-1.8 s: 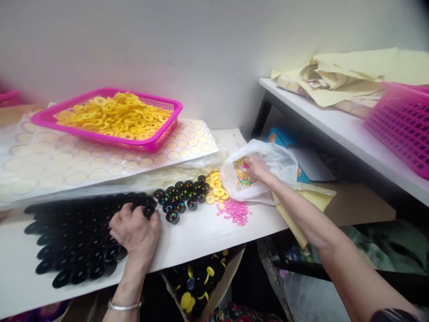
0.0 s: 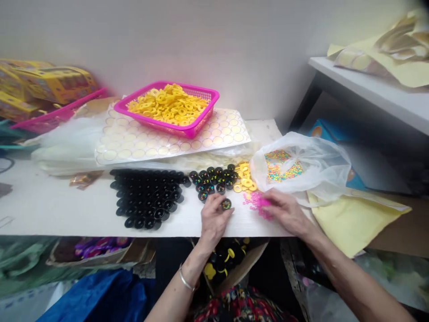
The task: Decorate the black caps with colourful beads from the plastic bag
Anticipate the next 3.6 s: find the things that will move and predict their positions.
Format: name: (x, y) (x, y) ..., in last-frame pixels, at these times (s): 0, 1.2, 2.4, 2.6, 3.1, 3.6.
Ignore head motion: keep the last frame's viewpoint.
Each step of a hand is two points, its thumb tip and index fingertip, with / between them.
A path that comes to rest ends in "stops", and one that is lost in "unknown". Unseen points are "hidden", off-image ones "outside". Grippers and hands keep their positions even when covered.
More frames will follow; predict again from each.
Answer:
small pink scoop: (264, 203) (260, 174) (277, 166) (278, 164) (281, 162) (278, 167)
black round cap: hidden hidden (269, 168) (268, 168) (251, 185) (218, 209)
left hand: (233, 206)/(229, 197) (184, 196)/(178, 199) (276, 174)/(275, 166) (275, 175)/(274, 168) (250, 190)/(257, 182) (221, 214)/(221, 202)
right hand: (261, 204)/(260, 203) (261, 176)/(258, 176) (277, 166)/(270, 167) (276, 168)/(269, 168) (278, 166)/(277, 162) (275, 170)/(275, 168)

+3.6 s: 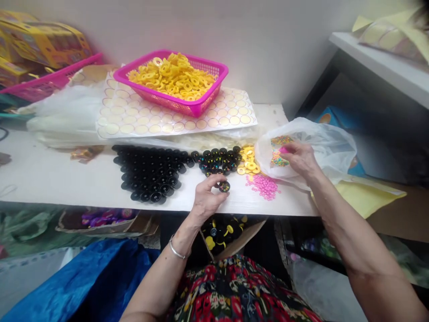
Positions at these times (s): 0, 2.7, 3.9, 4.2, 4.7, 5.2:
small pink scoop: (284, 150) (288, 146) (293, 158) (287, 171) (290, 149) (279, 146)
black round cap: hidden (277, 149) (200, 176) hidden hidden hidden
left hand: (226, 191)/(227, 180) (281, 156)/(283, 147) (207, 178)/(202, 176) (189, 173)/(187, 167) (189, 158)/(188, 157) (233, 151)/(231, 142)
right hand: (282, 154)/(281, 152) (287, 146)/(281, 147) (290, 160)/(290, 157) (285, 175)/(284, 171) (292, 151)/(287, 151) (276, 151)/(276, 149)

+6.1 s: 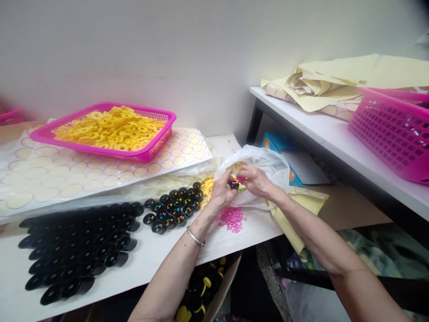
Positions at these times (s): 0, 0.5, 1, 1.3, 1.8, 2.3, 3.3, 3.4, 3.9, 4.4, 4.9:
small pink scoop: (239, 178) (237, 184) (226, 212) (217, 233) (218, 214) (225, 201) (236, 180) (237, 181) (245, 183) (234, 208) (240, 172)
black round cap: (233, 184) (230, 189) (190, 235) (163, 238) (167, 234) stops
black round cap: hidden hidden hidden hidden hidden hidden (231, 185) (233, 186) (202, 220) (149, 239) (153, 239)
left hand: (237, 189)/(238, 174) (233, 191)/(234, 178) (191, 236)/(190, 221) (170, 240)/(161, 235) (133, 242)/(123, 247) (138, 244)/(133, 247) (239, 190)/(234, 170) (239, 190)/(234, 170) (209, 223)/(204, 207) (159, 238)/(153, 234) (136, 220)/(124, 233)
right hand: (241, 179)/(236, 182) (237, 189)/(236, 184) (250, 177)/(245, 180) (217, 235)/(216, 238) (221, 214)/(219, 216) (236, 171)/(234, 172) (237, 181)/(232, 183) (238, 182)/(231, 184) (244, 190)/(245, 183) (233, 215)/(235, 206) (241, 175)/(237, 175)

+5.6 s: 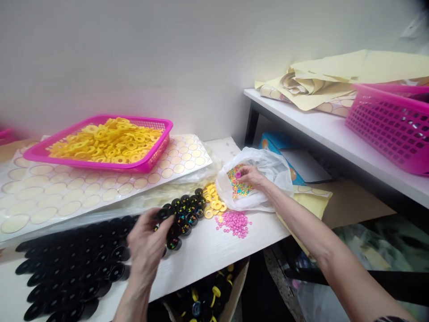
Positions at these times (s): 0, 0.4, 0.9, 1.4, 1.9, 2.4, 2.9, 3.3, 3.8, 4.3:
small pink scoop: (239, 175) (239, 183) (246, 180) (244, 186) (238, 184) (234, 182) (233, 185) (212, 234) (227, 213) (238, 198)
black round cap: (163, 215) (232, 188) (230, 193) (134, 272) hidden hidden hidden hidden hidden hidden
black round cap: hidden hidden hidden hidden hidden hidden (115, 284) (192, 254) (211, 251) (138, 239)
left hand: (172, 215)/(162, 207) (238, 192)/(238, 184) (237, 197)/(234, 190) (142, 271)/(133, 264) (147, 263)/(142, 252) (137, 267)/(121, 284) (130, 265)/(121, 290) (194, 259)/(190, 262) (212, 255)/(210, 257) (146, 240)/(142, 247)
right hand: (235, 180)/(237, 178) (239, 184)/(236, 187) (245, 181)/(242, 180) (242, 190)/(243, 186) (242, 186)/(239, 187) (235, 186)/(237, 182) (235, 188)/(236, 184) (213, 241)/(209, 236) (216, 252)/(218, 253) (237, 204)/(238, 197)

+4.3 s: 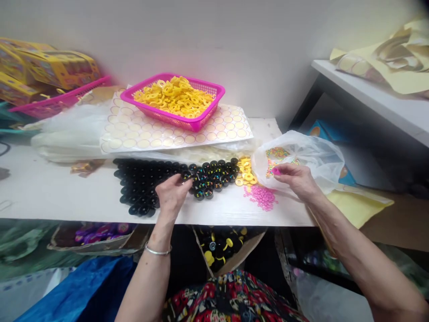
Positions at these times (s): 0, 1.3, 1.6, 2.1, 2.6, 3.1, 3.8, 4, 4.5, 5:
small pink scoop: (276, 171) (269, 156) (274, 156) (274, 155) (276, 164) (279, 176) (253, 208) (218, 227) (205, 211) (249, 217)
black round cap: hidden hidden hidden (178, 163) (250, 179) (239, 184) (183, 195) (184, 190) (188, 183) hidden
left hand: (191, 179)/(187, 184) (176, 177)/(181, 174) (177, 170)/(182, 167) (185, 163)/(182, 158) (252, 186)/(256, 179) (241, 189)/(240, 178) (189, 198)/(181, 191) (192, 193)/(185, 189) (191, 188)/(191, 185) (179, 187)/(174, 186)
right hand: (274, 175)/(275, 171) (266, 160)/(268, 159) (272, 161)/(274, 156) (273, 159)/(275, 155) (260, 178)/(258, 182) (276, 180)/(275, 175) (250, 214)/(250, 207) (219, 233)/(217, 230) (204, 216)/(202, 215) (249, 220)/(247, 217)

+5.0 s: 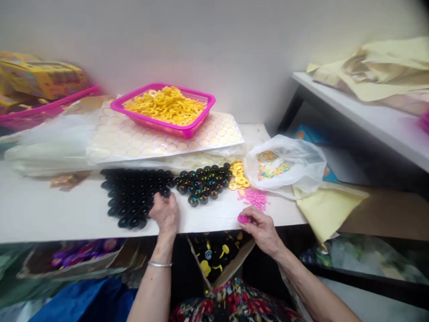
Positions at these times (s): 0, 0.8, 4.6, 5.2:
small pink scoop: (243, 219) (260, 162) hidden (273, 158)
black round cap: hidden hidden (184, 205) (259, 165)
right hand: (243, 222)/(242, 220) (258, 165)/(257, 164) (259, 165)/(255, 166) (271, 160)/(269, 158)

